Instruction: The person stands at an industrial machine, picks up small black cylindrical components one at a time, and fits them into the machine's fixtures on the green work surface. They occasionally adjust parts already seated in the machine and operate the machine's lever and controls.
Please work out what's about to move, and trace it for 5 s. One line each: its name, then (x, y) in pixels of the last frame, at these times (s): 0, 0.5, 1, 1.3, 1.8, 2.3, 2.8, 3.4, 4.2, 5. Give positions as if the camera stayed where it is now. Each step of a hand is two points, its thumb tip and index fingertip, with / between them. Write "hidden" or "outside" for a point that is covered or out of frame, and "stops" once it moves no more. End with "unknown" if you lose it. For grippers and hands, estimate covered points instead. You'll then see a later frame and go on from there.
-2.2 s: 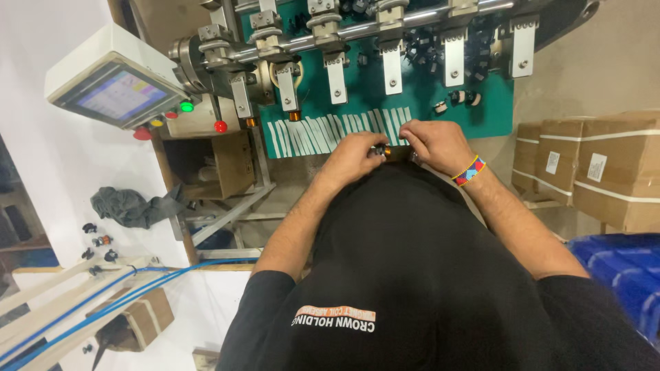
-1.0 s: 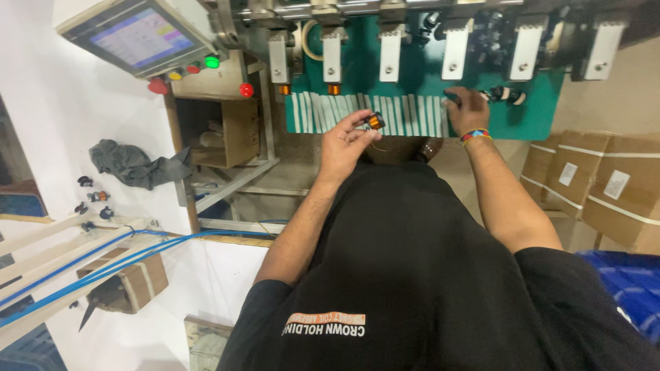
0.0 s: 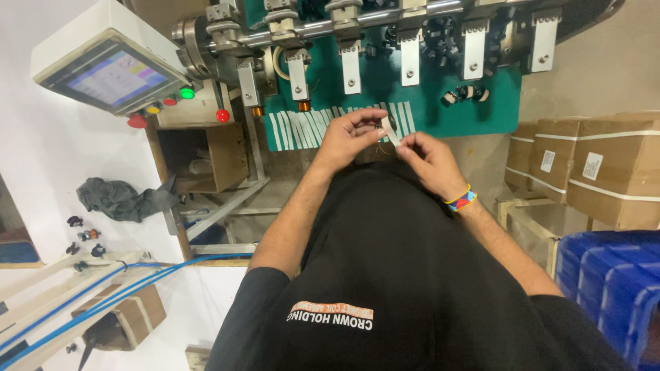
copper-wound black bobbin: (383, 125) (407, 128) (406, 138) (440, 119) (414, 109) (414, 109) (414, 109) (414, 109) (414, 109) hidden
copper-wound black bobbin: (304, 105) (304, 105) (304, 105) (304, 105) (304, 105) (328, 144) (381, 118) (397, 120) (327, 154) (334, 148)
white tape strip: (391, 131) (408, 127) (409, 136) hidden hidden hidden hidden hidden hidden hidden
left hand: (383, 132)/(387, 113) (405, 144)/(403, 112) (400, 126)/(385, 107) (318, 87)/(297, 82) (286, 119)/(290, 123) (333, 158)/(336, 139) (376, 128)/(380, 107) (387, 131)/(381, 113) (329, 162)/(324, 146) (335, 157)/(333, 140)
right hand: (402, 149)/(400, 147) (421, 117)/(417, 110) (411, 150)/(405, 129) (440, 115)/(443, 110) (345, 122)/(344, 106) (349, 136)/(351, 161) (395, 146)/(389, 148) (403, 146)/(403, 139) (431, 88)/(434, 82) (395, 103)/(394, 93)

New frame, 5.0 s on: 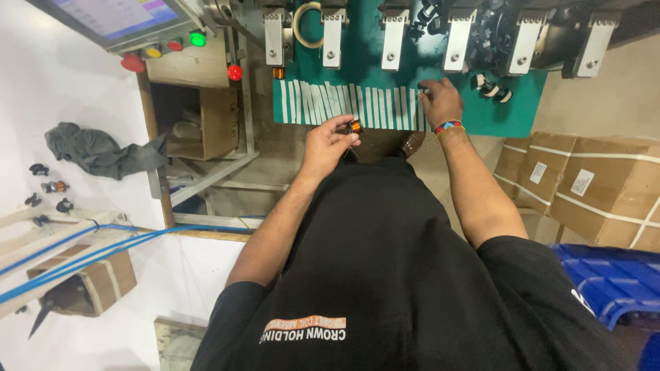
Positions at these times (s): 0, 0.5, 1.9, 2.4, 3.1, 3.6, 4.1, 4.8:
copper-wound black bobbin: (355, 127) (407, 118) (360, 124) (397, 123) hidden hidden hidden hidden
copper-wound black bobbin: (278, 72) (278, 72) (278, 72) (278, 72) (279, 70) (293, 95) (346, 123) (419, 136)
white tape strip: (421, 110) (408, 136) (367, 123) (396, 122) hidden hidden hidden hidden
left hand: (350, 137)/(349, 119) (400, 132)/(395, 101) (355, 138)/(365, 106) (394, 130)/(386, 97) (286, 54)/(280, 51) (297, 103)/(300, 102) (336, 147)/(346, 120) (422, 144)/(429, 123)
right hand: (417, 90)/(418, 79) (413, 133)/(415, 116) (378, 126)/(376, 118) (404, 136)/(400, 117) (426, 106)/(432, 89) (295, 68)/(285, 77) (354, 111)/(359, 138) (426, 135)/(422, 145)

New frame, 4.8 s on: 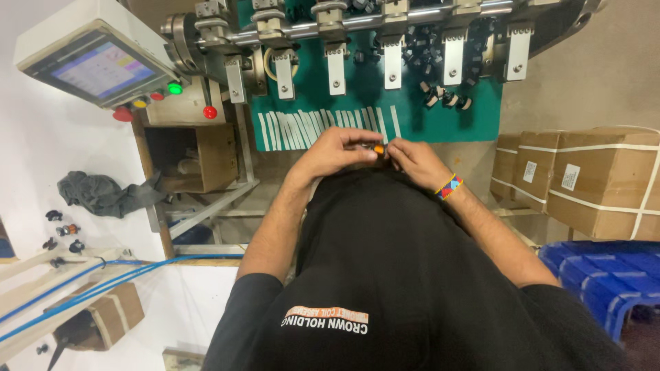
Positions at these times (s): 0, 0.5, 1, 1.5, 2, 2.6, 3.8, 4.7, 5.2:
copper-wound black bobbin: (378, 150) (365, 134) (331, 145) (330, 138) (341, 137) (389, 142) hidden hidden hidden
white tape strip: (395, 122) (395, 122) (394, 126) (333, 163) (353, 146) (395, 143) hidden hidden hidden
left hand: (383, 157)/(388, 137) (363, 143)/(356, 125) (334, 155)/(329, 136) (335, 151)/(332, 127) (347, 146)/(349, 126) (386, 146)/(393, 129) (407, 86)/(398, 43) (347, 60)/(365, 52) (353, 59)/(363, 62)
right hand: (387, 148)/(386, 158) (378, 160)/(370, 159) (390, 105)/(390, 99) (343, 159)/(344, 148) (357, 164)/(360, 157) (411, 126)/(415, 116) (441, 148)/(448, 141) (437, 195)/(437, 196) (430, 188)/(431, 188)

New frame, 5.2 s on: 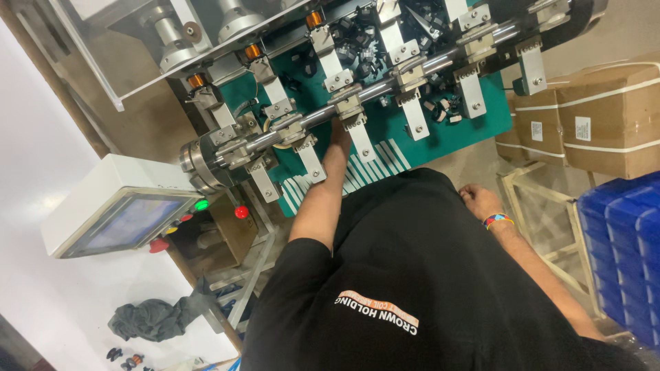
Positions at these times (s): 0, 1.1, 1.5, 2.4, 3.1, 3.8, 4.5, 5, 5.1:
bunch of black bobbins: hidden (406, 162) (444, 163) (425, 167) (422, 168) (399, 178) (386, 179) (384, 197) (380, 193)
empty black bobbin: hidden (428, 135) (476, 144) (494, 95) (509, 91) stops
empty black bobbin: hidden hidden hidden hidden (459, 152) (463, 119) (470, 121) stops
empty black bobbin: hidden hidden hidden hidden hidden hidden (421, 153) (413, 141) (413, 139)
left hand: (347, 101)/(356, 98) (416, 130)/(423, 140) (460, 142)/(468, 154) (430, 148)/(432, 139) (426, 141)/(431, 147) (409, 163)/(404, 147) (384, 154)/(383, 151) (380, 164)/(388, 161) (374, 164)/(380, 158)
right hand: (459, 189)/(458, 187) (430, 142)/(428, 126) (475, 149)/(459, 135) (476, 99)/(476, 97) (444, 148)/(437, 138) (447, 113)/(444, 109) (410, 148)/(402, 141) (410, 128)/(397, 133) (406, 135)/(393, 139)

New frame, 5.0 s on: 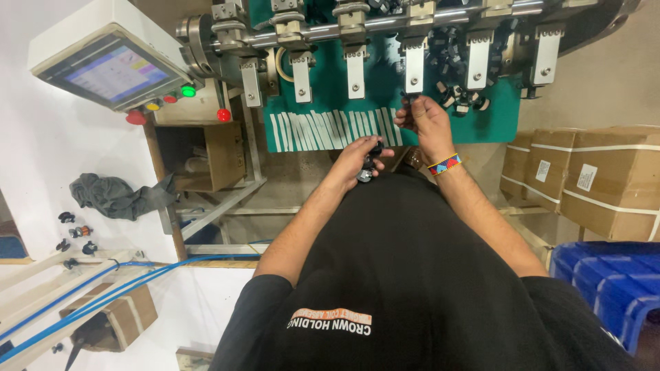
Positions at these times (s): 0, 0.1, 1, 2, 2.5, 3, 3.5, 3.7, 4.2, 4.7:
bunch of black bobbins: (369, 163) (367, 158) (329, 158) (304, 156) hidden hidden hidden hidden hidden hidden
empty black bobbin: hidden hidden hidden hidden (273, 129) (259, 115) stops
left hand: (377, 127)/(387, 130) (372, 125)/(380, 125) (343, 143)/(345, 126) (312, 149)/(317, 137) (296, 145)/(286, 120) (286, 166)/(282, 161) (288, 184)/(284, 187) (292, 166)/(294, 184) (307, 155)/(304, 177) (202, 102)/(229, 106)
right hand: (417, 96)/(403, 101) (411, 103)/(398, 107) (372, 115)/(374, 109) (329, 110)/(330, 111) (294, 134)/(294, 132) (281, 113)/(279, 117) (393, 152)/(399, 151) (430, 191)/(430, 195) (430, 164)/(427, 166) (571, 122)/(559, 101)

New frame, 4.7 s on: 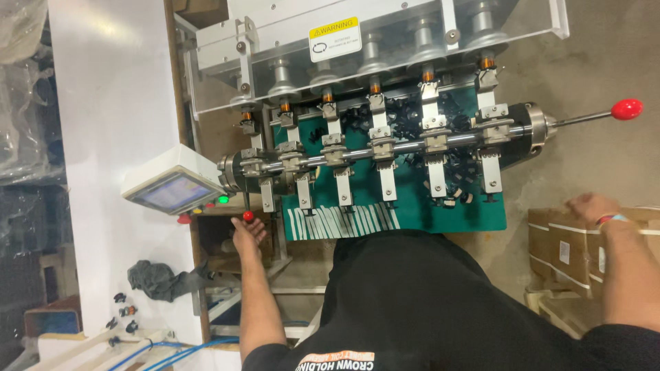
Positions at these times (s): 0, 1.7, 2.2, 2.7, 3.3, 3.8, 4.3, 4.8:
long lever with red oval knob: (626, 109) hidden hidden (562, 115) (621, 102) stops
left hand: (235, 208)/(256, 208) (248, 186)/(250, 195) (243, 178)/(257, 182) (213, 193)/(241, 184) (309, 224)/(319, 235) (345, 256)/(345, 259) (354, 263)/(353, 269) (357, 263)/(357, 266)

